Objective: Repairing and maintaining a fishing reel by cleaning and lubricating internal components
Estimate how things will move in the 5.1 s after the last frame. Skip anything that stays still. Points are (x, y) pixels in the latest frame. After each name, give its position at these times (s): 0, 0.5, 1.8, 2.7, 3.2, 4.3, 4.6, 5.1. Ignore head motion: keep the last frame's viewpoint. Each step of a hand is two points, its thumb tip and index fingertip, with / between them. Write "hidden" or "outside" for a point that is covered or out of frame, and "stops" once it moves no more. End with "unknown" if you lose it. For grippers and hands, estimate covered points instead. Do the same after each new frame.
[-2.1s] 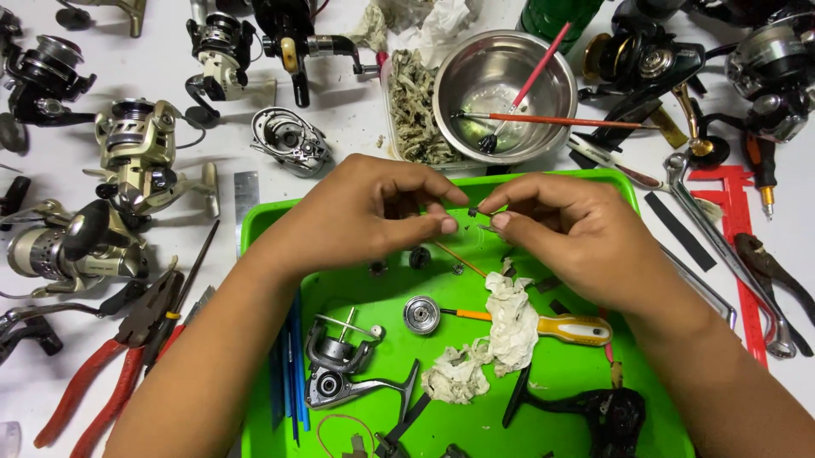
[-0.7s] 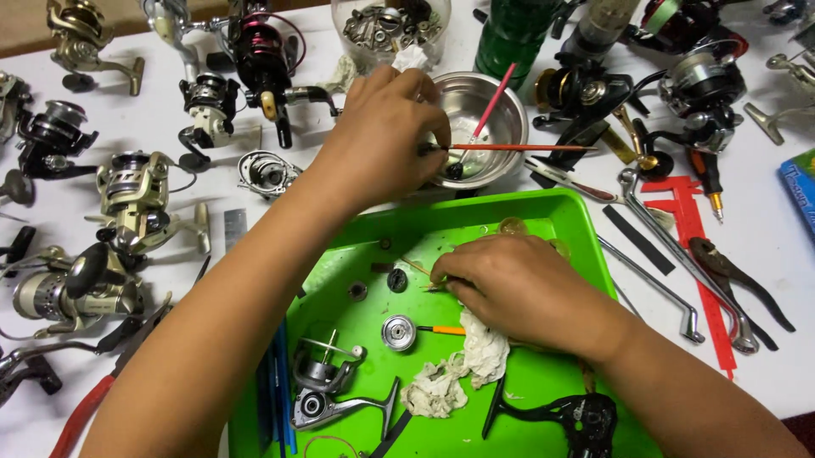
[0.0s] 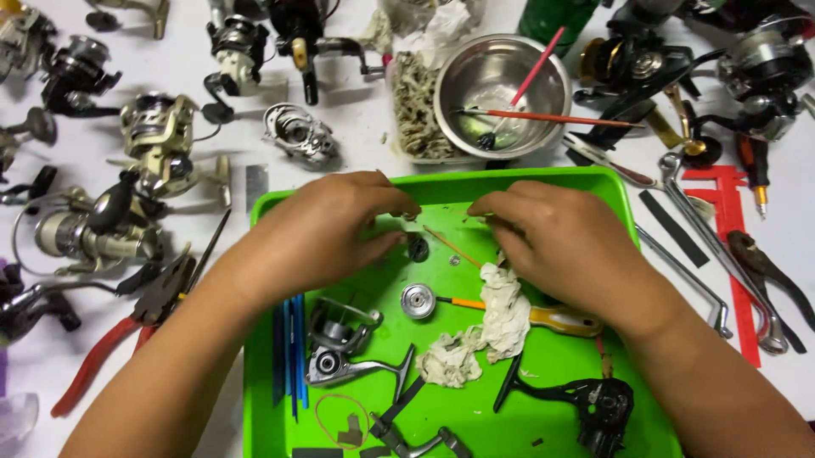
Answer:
small round black-and-silver clutch bearing: (418, 249) (422, 250) (462, 137) (469, 166) (468, 169) (474, 160) stops
long yellow wooden stick: (479, 219) (558, 231) (519, 96) (613, 95) (544, 142) (540, 162) (542, 161) (548, 161)
left hand: (401, 241)/(414, 214) (414, 265)/(418, 249) (458, 159)/(475, 128) (464, 190)/(476, 161) (464, 194)/(473, 165) (468, 183)/(484, 154) (468, 182)/(486, 154) (470, 184)/(493, 152)
right hand: (498, 227)/(474, 214) (524, 201)/(498, 182) (499, 122)/(492, 114) (541, 121)/(539, 117) (495, 160)/(495, 150) (490, 158)/(490, 147) (488, 159)/(488, 151) (495, 153)/(493, 150)

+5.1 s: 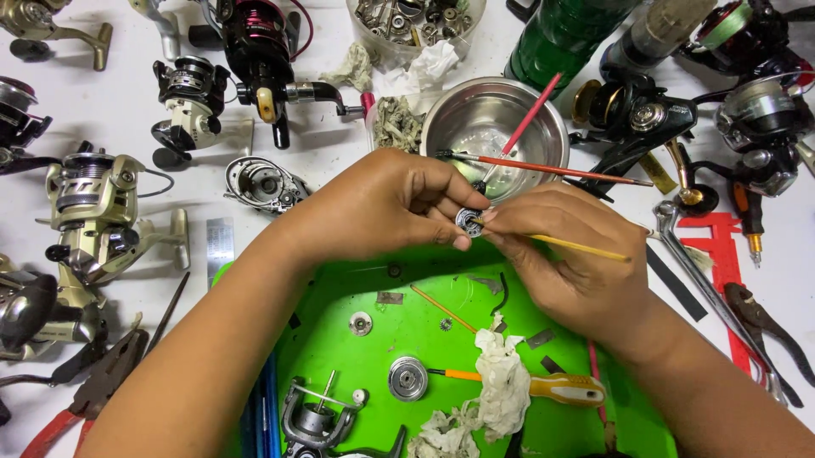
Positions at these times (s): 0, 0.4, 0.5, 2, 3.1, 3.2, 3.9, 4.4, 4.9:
long yellow wooden stick: (553, 240) (553, 237) (558, 234) (561, 220) (606, 179) (605, 176) (558, 236) (552, 235) (562, 230)
left hand: (462, 249)/(486, 212) (462, 247)/(478, 215) (465, 247)/(481, 215) (467, 238)/(490, 207) (462, 237)/(479, 199) (462, 234)/(479, 199) (461, 236)/(482, 206) (467, 237)/(488, 210) (469, 233)/(484, 204)
right hand: (493, 228)/(490, 224) (491, 233)/(491, 227) (495, 226)/(497, 222) (498, 219)/(499, 213) (539, 191)/(540, 189) (541, 190)/(541, 188) (499, 226)/(497, 222) (497, 229)/(492, 226) (501, 214)/(502, 217)

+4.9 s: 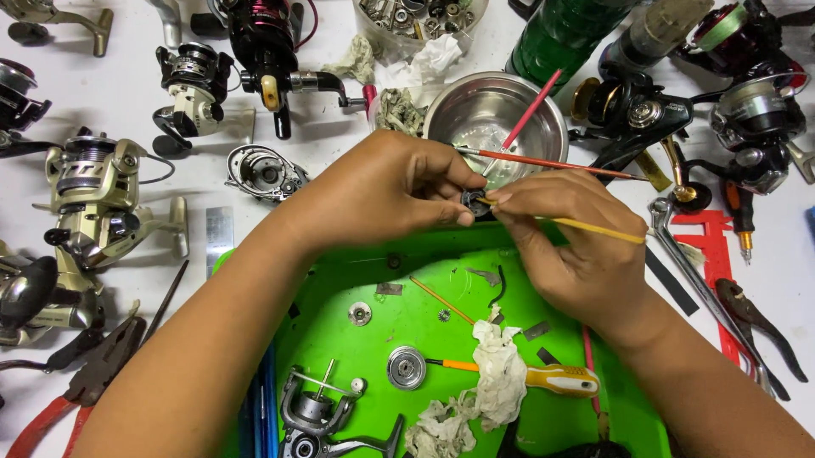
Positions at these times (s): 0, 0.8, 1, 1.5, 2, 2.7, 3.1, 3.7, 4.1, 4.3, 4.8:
long yellow wooden stick: (563, 220) (573, 213) (570, 215) (568, 212) (565, 212) (571, 206) (578, 209) (575, 223) (582, 218) (565, 229) (611, 215)
left hand: (470, 224)/(486, 196) (485, 221)/(502, 181) (483, 222)/(499, 186) (481, 227)/(493, 189) (483, 223)/(496, 190) (484, 227)/(494, 187) (483, 220)/(494, 182) (479, 230)/(496, 189) (482, 236)/(490, 197) (480, 237)/(486, 204) (484, 234)/(491, 192)
right hand: (503, 205)/(504, 207) (515, 201)/(518, 197) (513, 201)/(516, 196) (513, 205)/(511, 196) (511, 206)/(507, 200) (513, 203)/(511, 197) (521, 199)/(521, 194) (513, 209)/(517, 206) (515, 207)/(520, 205) (506, 218)/(504, 214) (539, 206)/(544, 199)

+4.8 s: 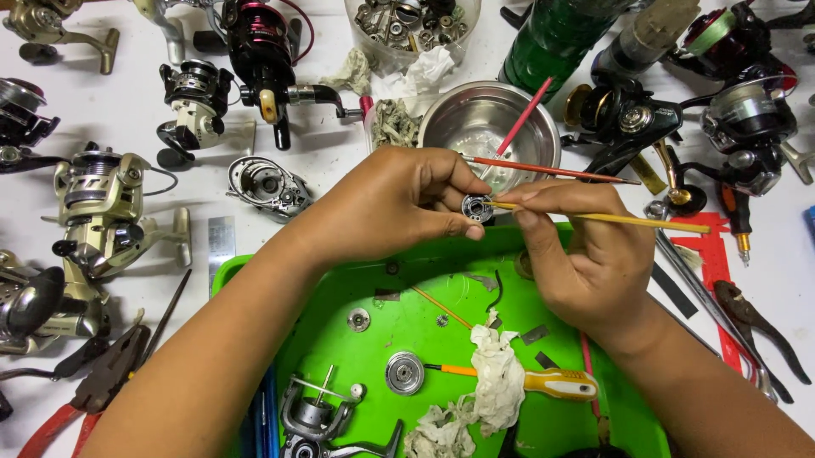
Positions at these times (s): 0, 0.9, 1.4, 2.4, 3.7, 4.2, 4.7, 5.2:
long yellow wooden stick: (599, 218) (583, 225) (589, 222) (590, 218) (592, 219) (583, 221) stops

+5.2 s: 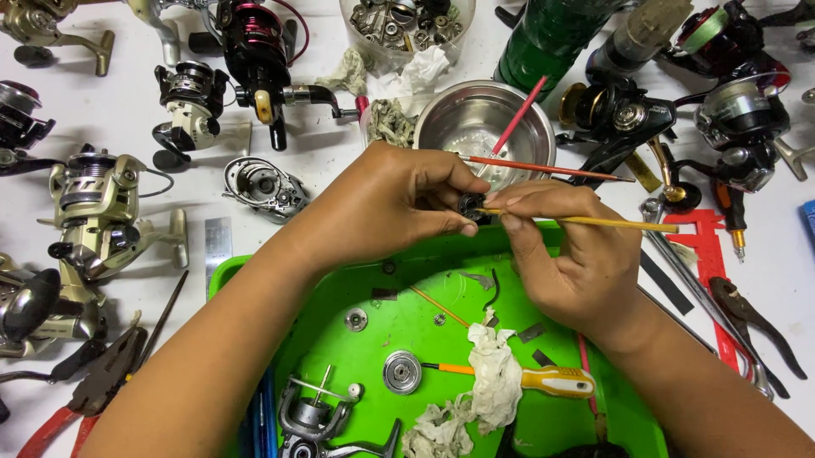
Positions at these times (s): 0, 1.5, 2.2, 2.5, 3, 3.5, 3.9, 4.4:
small round black-and-silver clutch bearing: (472, 207) (470, 199) (473, 194) (473, 195) (471, 196) (472, 198) (472, 191) (419, 125)
long yellow wooden stick: (578, 220) (591, 216) (587, 220) (589, 222) (573, 237) (584, 223) (588, 223) (504, 151)
left hand: (472, 239)/(485, 195) (472, 230)/(482, 188) (466, 220)/(490, 178) (465, 218)/(487, 180) (467, 221)/(485, 182) (467, 222)/(486, 184) (467, 218)/(482, 178) (430, 175)/(433, 133)
right hand: (515, 216)/(517, 212) (522, 208)/(531, 203) (521, 212)/(524, 207) (522, 217)/(527, 210) (509, 218)/(510, 215) (516, 214)/(521, 210) (519, 215)/(524, 207) (512, 177)/(515, 171)

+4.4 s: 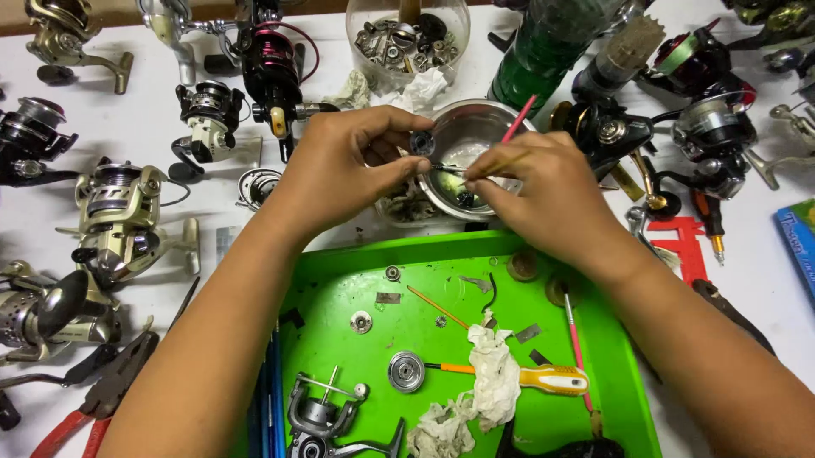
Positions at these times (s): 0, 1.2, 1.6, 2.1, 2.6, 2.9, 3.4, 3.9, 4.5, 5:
small round black-and-silver clutch bearing: (422, 142) (459, 201) (461, 203) (461, 207) (461, 212) (460, 217) (461, 210) (459, 203) stops
long yellow wooden stick: (499, 165) (560, 193) (550, 206) (538, 208) (524, 212) (520, 196) (531, 200) (529, 219) (534, 223) (534, 215)
left hand: (432, 188)/(434, 149) (466, 232)/(453, 197) (470, 232)/(454, 201) (467, 239)/(463, 199) (463, 237)/(462, 205) (466, 243)/(465, 215) (464, 237)/(456, 206) (464, 233)/(455, 197) (460, 228)/(461, 192) (460, 223)/(471, 188)
right hand: (507, 190)/(510, 184) (502, 200)/(494, 189) (495, 206)/(487, 198) (490, 208)/(483, 203) (484, 212)/(477, 208) (484, 212)/(477, 205) (492, 208)/(481, 199) (485, 212)/(475, 208) stops

